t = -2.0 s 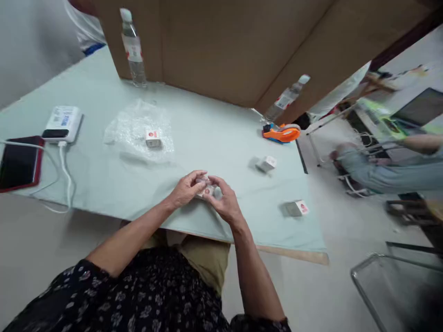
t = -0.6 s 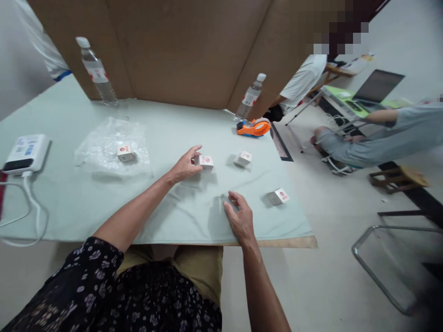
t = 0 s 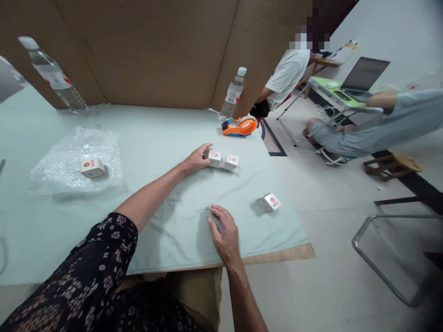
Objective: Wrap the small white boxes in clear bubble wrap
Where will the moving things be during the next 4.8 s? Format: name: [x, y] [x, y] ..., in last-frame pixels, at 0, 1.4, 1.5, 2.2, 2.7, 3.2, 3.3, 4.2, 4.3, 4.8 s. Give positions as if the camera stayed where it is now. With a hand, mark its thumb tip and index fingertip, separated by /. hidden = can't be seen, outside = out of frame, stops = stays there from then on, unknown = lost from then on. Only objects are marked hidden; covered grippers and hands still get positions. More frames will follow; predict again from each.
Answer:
small white box: [92, 168] [94, 162] [101, 156] [129, 206] [136, 209] [136, 208] [137, 209] [138, 211] [140, 210] [133, 213]
clear bubble wrap sheet: [80, 170] [82, 165] [87, 165] [133, 210] [137, 209] [138, 212] [138, 211] [137, 205] [137, 203] [140, 194]
left hand: [209, 162]/[212, 144] [70, 190]/[85, 185] [75, 191]/[90, 185] [114, 248]/[125, 247] [118, 249]/[125, 248] [121, 247]/[126, 246] [122, 247]/[128, 246] [119, 246]/[123, 246] [117, 243]/[123, 242] [130, 211]/[132, 214]
right hand: [211, 218]/[208, 210] [102, 168]/[99, 156] [108, 165]/[107, 152] [135, 212]/[135, 194] [137, 216]/[141, 199] [136, 214]/[141, 201] [138, 212]/[142, 201] [140, 217]/[145, 206] [141, 216]/[145, 205] [143, 220]/[144, 212]

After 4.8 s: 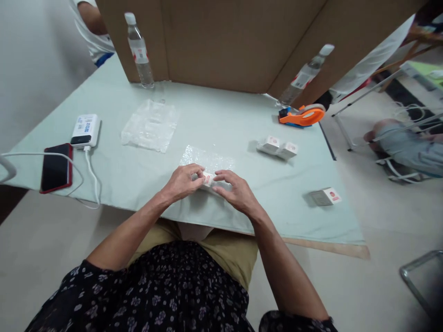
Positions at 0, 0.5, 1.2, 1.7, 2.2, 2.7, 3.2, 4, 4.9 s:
small white box: [208, 179] [207, 183] [203, 183] [197, 184] [199, 182] [205, 185] [211, 186] [214, 187] [206, 183]
clear bubble wrap sheet: [208, 166] [208, 170] [210, 172] [205, 171] [212, 170] [215, 172] [215, 175] [213, 175] [207, 172]
left hand: [201, 178]/[202, 181] [203, 179]/[203, 183] [194, 179]/[198, 171] [184, 178]/[175, 168] [194, 176]/[193, 178] [195, 189]/[202, 191] [204, 191]/[208, 187] [205, 191]/[209, 189] [205, 192]/[213, 175]
right hand: [214, 187]/[213, 181] [214, 182]/[215, 186] [206, 191]/[199, 184] [200, 187]/[200, 183] [199, 186]/[199, 180] [210, 194]/[204, 188] [235, 186]/[237, 178] [218, 180]/[220, 185] [213, 188]/[209, 188]

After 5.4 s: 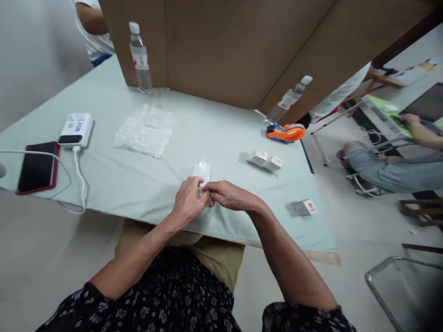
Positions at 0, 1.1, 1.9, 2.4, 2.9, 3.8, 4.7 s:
small white box: [205, 192] [204, 194] [201, 195] [204, 197] [203, 197] [207, 183] [205, 182]
clear bubble wrap sheet: [203, 179] [203, 185] [202, 192] [203, 195] [202, 196] [207, 182] [205, 181]
left hand: [207, 191]/[204, 183] [203, 195]/[206, 188] [200, 193]/[197, 181] [198, 194]/[199, 193] [195, 199]/[200, 190] [205, 185]/[207, 168] [207, 187]/[208, 166]
right hand: [216, 196]/[206, 201] [201, 173]/[209, 176] [206, 183]/[208, 185] [206, 196]/[202, 195] [202, 204]/[201, 193] [209, 188]/[213, 178] [209, 181]/[205, 176]

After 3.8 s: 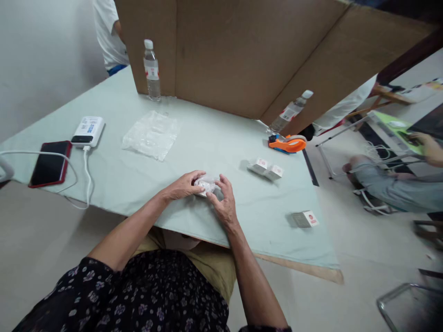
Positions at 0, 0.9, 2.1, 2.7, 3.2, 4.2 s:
left hand: [204, 189]/[207, 173] [206, 191]/[208, 171] [201, 186]/[208, 184] [203, 185]/[206, 185] [202, 185]/[206, 185] [203, 184]/[205, 174]
right hand: [208, 193]/[212, 183] [208, 186]/[204, 181] [202, 200]/[203, 183] [212, 179]/[212, 176] [213, 178]/[213, 175] [210, 181]/[205, 184]

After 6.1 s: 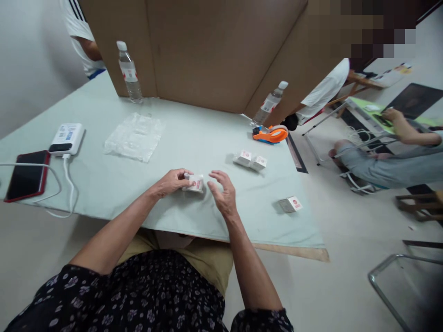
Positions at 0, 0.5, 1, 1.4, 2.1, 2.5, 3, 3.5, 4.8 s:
small white box: [195, 184] [244, 174] [244, 169] stops
clear bubble wrap sheet: [195, 184] [243, 174] [242, 169] stops
small white box: [291, 205] [291, 205] [291, 205] [291, 205] [291, 205] [236, 186] [184, 180] [183, 180] [182, 177]
clear bubble wrap sheet: [134, 137] [134, 137] [134, 137] [138, 135] [182, 179] [183, 179] [180, 178] [178, 180] [182, 164]
left hand: [194, 183]/[195, 176] [243, 174]/[242, 169] [220, 172]/[218, 162] [139, 156]/[143, 157] [188, 216]/[193, 212] [177, 213]/[183, 211] [178, 216]/[182, 213] [176, 218]/[180, 215] [179, 179]/[177, 182]
right hand: [209, 181]/[207, 176] [248, 201]/[244, 196] [246, 201]/[244, 197] [246, 199]/[243, 196] [289, 208]/[304, 204] [234, 194]/[241, 181] [183, 187]/[181, 174] [183, 187]/[182, 171] [185, 179]/[188, 182]

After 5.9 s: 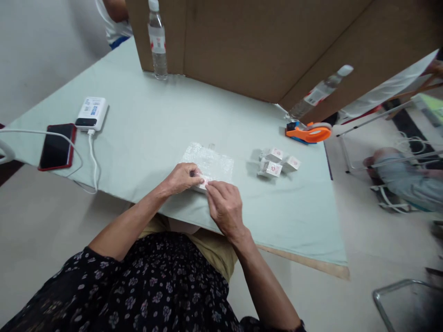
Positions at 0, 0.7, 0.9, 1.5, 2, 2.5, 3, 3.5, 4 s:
clear bubble wrap sheet: [208, 167] [204, 167] [205, 167] [212, 166] [216, 170] [217, 175] [212, 174] [207, 171] [208, 174]
left hand: [202, 180]/[200, 180] [185, 172]/[178, 163] [184, 177]/[175, 168] [193, 175]/[192, 175] [203, 181]/[203, 184] [205, 182]/[205, 183] [205, 188]/[205, 189] [205, 190]/[208, 175] [203, 187]/[207, 173]
right hand: [210, 192]/[203, 187] [197, 187]/[196, 180] [197, 187]/[197, 181] [197, 186]/[198, 182] [217, 194]/[215, 189] [222, 189]/[236, 181] [214, 185]/[222, 171] [210, 189]/[204, 171] [217, 177]/[217, 163]

